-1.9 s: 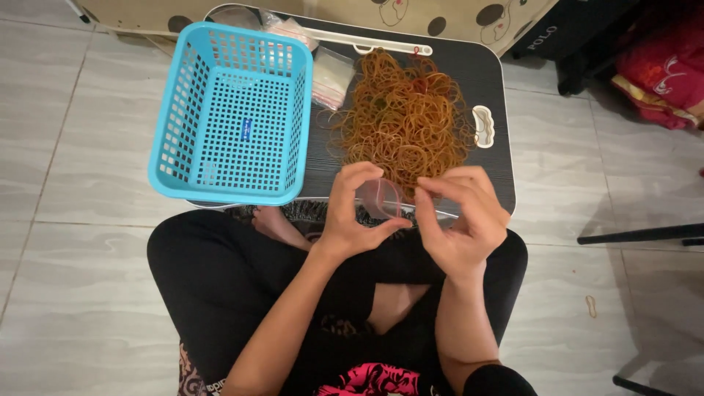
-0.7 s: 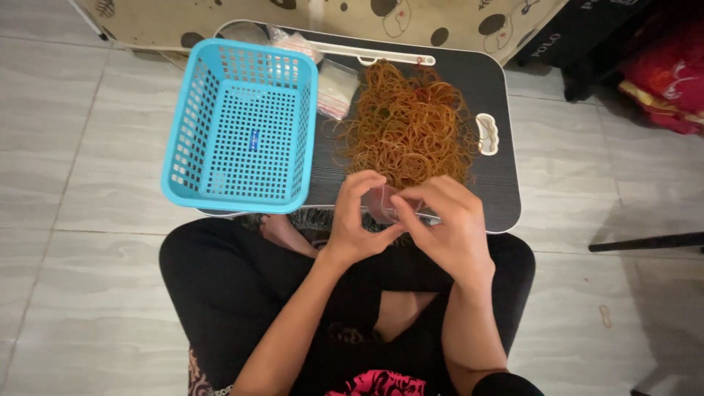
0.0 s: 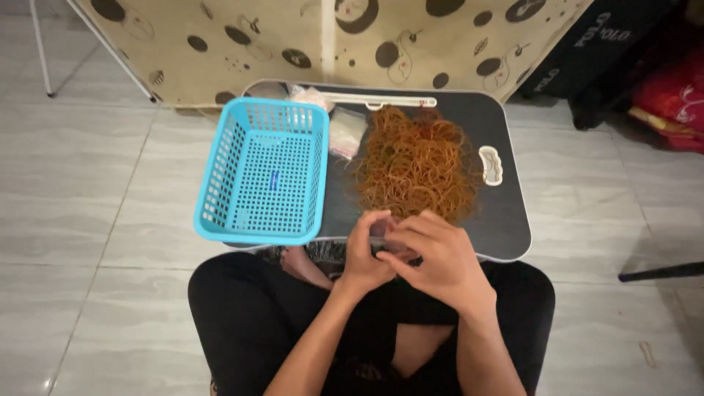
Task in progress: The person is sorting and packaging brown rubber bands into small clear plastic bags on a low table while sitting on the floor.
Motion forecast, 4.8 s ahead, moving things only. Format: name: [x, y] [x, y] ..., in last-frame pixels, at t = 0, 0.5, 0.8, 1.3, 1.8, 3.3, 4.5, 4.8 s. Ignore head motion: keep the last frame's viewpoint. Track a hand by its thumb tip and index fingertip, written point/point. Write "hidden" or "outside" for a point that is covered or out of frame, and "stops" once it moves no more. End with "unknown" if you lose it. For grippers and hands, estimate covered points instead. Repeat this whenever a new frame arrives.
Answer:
small clear zip bag: [384, 232] [385, 226] [391, 213] [391, 217] [387, 224] [393, 227] [395, 226] [496, 297]
left hand: [412, 246]/[390, 213] [407, 241]/[389, 196] [391, 225]/[384, 203] [387, 224]/[383, 212] [393, 220]/[389, 214] [398, 228]/[395, 223] [382, 217]/[382, 200] [342, 197]/[368, 188]
right hand: [385, 252]/[390, 242] [403, 233]/[398, 229] [411, 219]/[408, 217] [410, 223]/[408, 224] [401, 223]/[399, 221] [401, 220]/[400, 222] [411, 218]/[411, 220] [466, 257]/[480, 271]

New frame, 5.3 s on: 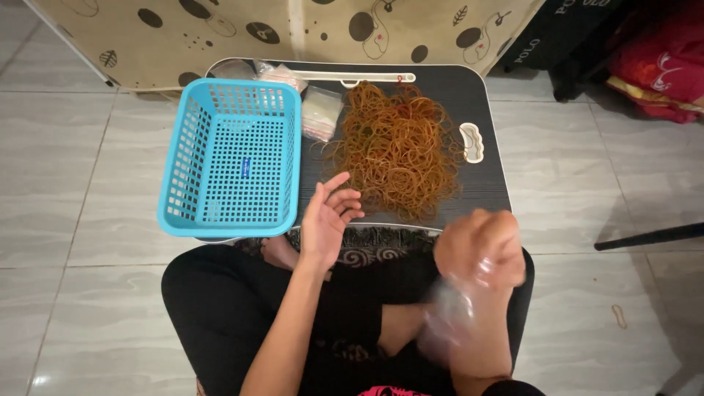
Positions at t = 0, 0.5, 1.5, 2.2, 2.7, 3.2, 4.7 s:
small clear zip bag: [451, 314] [437, 276] [419, 204] [397, 188] [402, 183] [364, 209] [372, 226]
left hand: [317, 184]/[347, 175] [315, 184]/[345, 174] [327, 186]/[352, 178] [331, 187]/[360, 176] [364, 201]/[365, 198] [380, 216]/[360, 182] [386, 228]/[376, 190]
right hand: [468, 280]/[479, 277] [423, 254]/[434, 263] [420, 217]/[423, 216] [415, 184]/[417, 181] [423, 176]/[424, 175] [368, 206]/[365, 207] [365, 231]/[359, 222]

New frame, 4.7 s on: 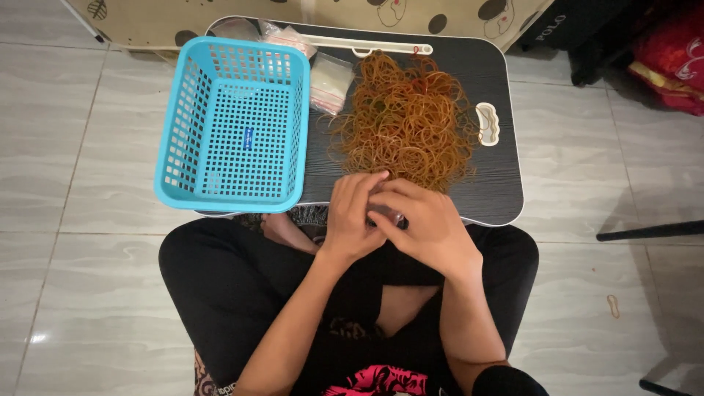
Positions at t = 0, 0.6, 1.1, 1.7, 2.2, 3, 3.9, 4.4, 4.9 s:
small clear zip bag: [380, 209] [372, 209] [371, 207] [371, 204] [371, 208] [364, 205] [345, 197] stops
left hand: [394, 211]/[386, 171] [389, 205]/[381, 173] [386, 194]/[382, 174] [390, 196]/[383, 181] [392, 201]/[389, 188] [390, 194]/[377, 195] [381, 192]/[367, 189] [379, 191]/[361, 165] [362, 176]/[361, 175]
right hand: [373, 213]/[367, 204] [374, 223]/[362, 202] [373, 233]/[362, 199] [378, 255]/[357, 218] [378, 253]/[356, 220] [391, 226]/[383, 203] [418, 177]/[419, 166] [409, 156]/[412, 150] [416, 149]/[416, 147]

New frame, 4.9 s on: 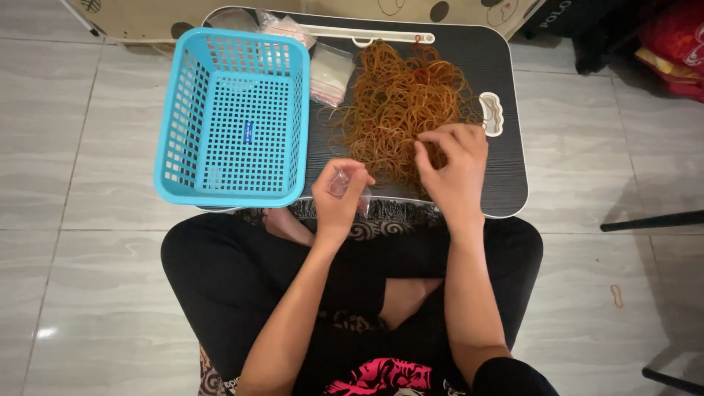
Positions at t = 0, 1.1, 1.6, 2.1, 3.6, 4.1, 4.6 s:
small clear zip bag: [344, 188] [345, 189] [344, 187] [344, 187] [365, 202] [349, 195] [357, 192]
brown rubber band: hidden [416, 145] [430, 150] [439, 153] [376, 195] hidden hidden
left hand: [363, 169]/[362, 168] [363, 169]/[362, 168] [362, 167]/[361, 166] [375, 175]/[360, 167] [392, 188]/[373, 190] [374, 182]/[361, 178] [401, 197]/[379, 180]
right hand: [418, 141]/[418, 139] [421, 141]/[419, 135] [436, 144]/[440, 140] [444, 148]/[447, 142] [381, 194]/[383, 190] [446, 161]/[446, 159] [440, 145]/[440, 144]

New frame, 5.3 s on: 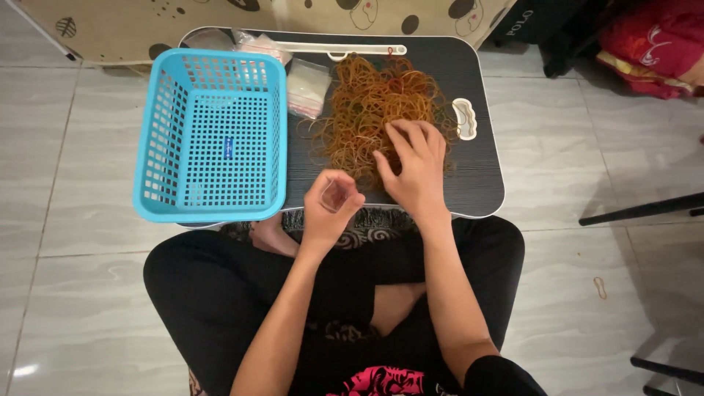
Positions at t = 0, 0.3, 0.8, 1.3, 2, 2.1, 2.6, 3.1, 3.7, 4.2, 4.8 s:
brown rubber band: hidden hidden hidden [391, 146] [409, 151] [397, 158] [390, 161] [394, 159] [416, 167] [396, 174] [390, 189]
right hand: [376, 150]/[387, 128] [387, 142]/[390, 132] [392, 141]/[391, 135] [392, 138]/[395, 138] [418, 145]/[419, 141] [410, 151]/[415, 150] [401, 162]/[408, 150] [408, 162]/[410, 144] [422, 155]/[421, 186] [402, 168]/[393, 174] [388, 180]/[390, 185]

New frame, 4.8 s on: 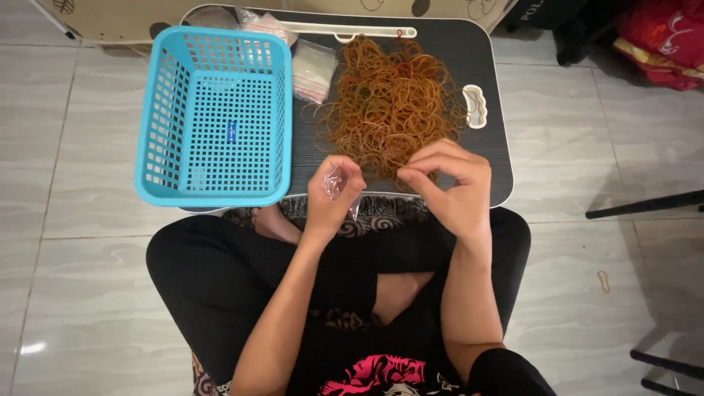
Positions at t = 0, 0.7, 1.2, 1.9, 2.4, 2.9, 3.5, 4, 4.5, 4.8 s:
small clear zip bag: [336, 185] [361, 199] [365, 202] [365, 202] [372, 203] [360, 200] [372, 205] [372, 207] [365, 204] [373, 202]
brown rubber band: [399, 176] [413, 172] [371, 193] [383, 203] [384, 194] hidden hidden hidden hidden hidden
left hand: [364, 173]/[357, 166] [403, 203]/[370, 183] [398, 196]/[373, 185] [397, 196]/[373, 184] [408, 211]/[375, 187] [399, 215]/[379, 186] [395, 204]/[377, 192] [397, 204]/[378, 192] [394, 205]/[370, 190] [394, 207]/[372, 191]
right hand: [397, 167]/[399, 172] [412, 161]/[411, 200] [372, 184]/[408, 212] [382, 200]/[408, 229] [385, 183]/[404, 209] [393, 170]/[399, 198] [356, 224]/[369, 216] [347, 221]/[372, 221] [361, 228]/[361, 222] [355, 228]/[368, 231]

